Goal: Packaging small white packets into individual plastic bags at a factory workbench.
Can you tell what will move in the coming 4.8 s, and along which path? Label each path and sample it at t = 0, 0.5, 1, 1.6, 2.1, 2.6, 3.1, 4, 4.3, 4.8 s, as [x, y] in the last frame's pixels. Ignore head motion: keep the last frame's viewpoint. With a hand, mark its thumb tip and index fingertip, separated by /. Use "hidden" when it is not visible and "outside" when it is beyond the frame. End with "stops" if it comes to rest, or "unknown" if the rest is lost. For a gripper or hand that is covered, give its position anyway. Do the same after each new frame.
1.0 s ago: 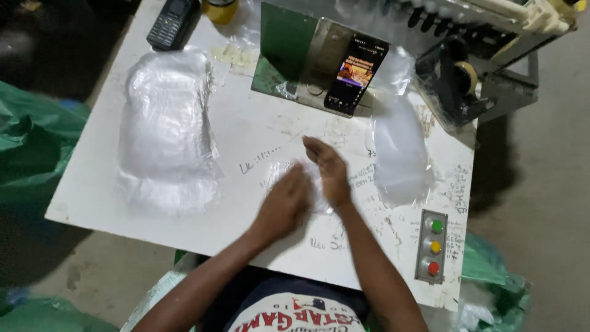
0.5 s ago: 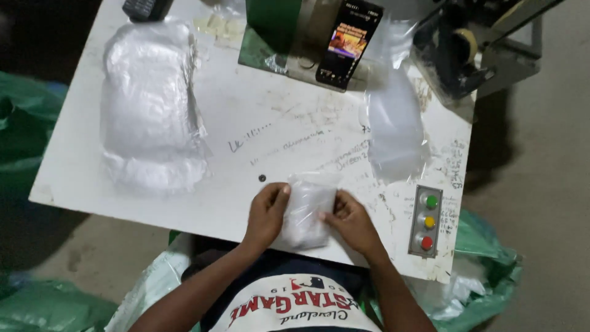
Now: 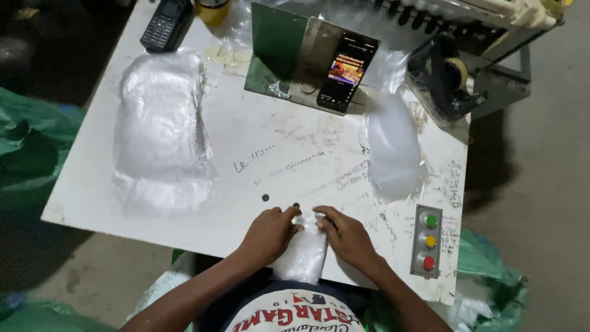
small bagged white packet: [301, 249] [300, 260] [284, 188] [296, 189] [297, 182] [267, 140] stops
bundle of white plastic sheets: [393, 146] [393, 146] [393, 146] [393, 146] [393, 146] [384, 150] [353, 164] [314, 180] [313, 199] [332, 204]
left hand: [297, 227]/[296, 222] [306, 241]/[299, 233] [283, 198]/[281, 188] [313, 199]/[315, 198] [290, 164]/[292, 165] [270, 165]/[254, 145] [345, 194]/[340, 187] [293, 178]/[271, 162] [308, 197]/[307, 196] [142, 179]/[131, 177]
right hand: [318, 223]/[315, 218] [317, 240]/[315, 246] [487, 74]/[466, 94] [417, 154]/[413, 154] [327, 187]/[331, 192] [380, 145]/[403, 133] [351, 199]/[355, 190] [317, 201]/[318, 185] [310, 217]/[322, 195] [335, 215]/[348, 195]

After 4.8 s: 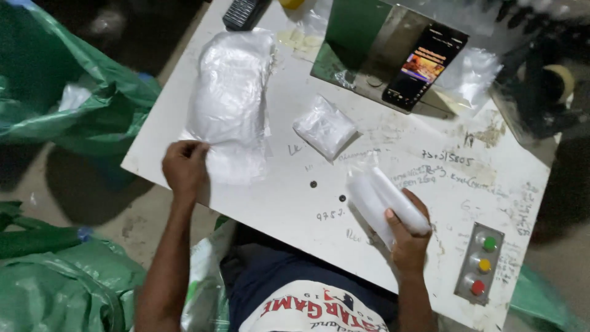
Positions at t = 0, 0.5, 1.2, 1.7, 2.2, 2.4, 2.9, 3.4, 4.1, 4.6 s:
bundle of white plastic sheets: [383, 201] [508, 242] [415, 228] [408, 222] [419, 207] [391, 179] [365, 191] [379, 217] [373, 211] [358, 232]
clear plastic bag: [230, 148] [379, 209] [378, 188] [380, 199] [416, 192] [390, 173] [366, 191] [380, 217] [374, 211] [360, 228]
left hand: [207, 146]/[199, 143] [368, 186]/[373, 194] [371, 179]/[370, 171] [375, 197]/[368, 201] [398, 196]/[401, 193] [413, 223]/[415, 218] [386, 238]/[393, 230] [374, 206]/[382, 189] [381, 234]/[382, 232] [353, 212]/[353, 196]
right hand: [386, 212]/[403, 194] [484, 237]/[510, 244] [428, 248]/[428, 218] [401, 230]/[415, 209] [419, 210]/[430, 200] [401, 219]/[407, 202] [385, 204]/[371, 206] [420, 181]/[436, 157] [430, 199]/[438, 176] [386, 223]/[389, 210]

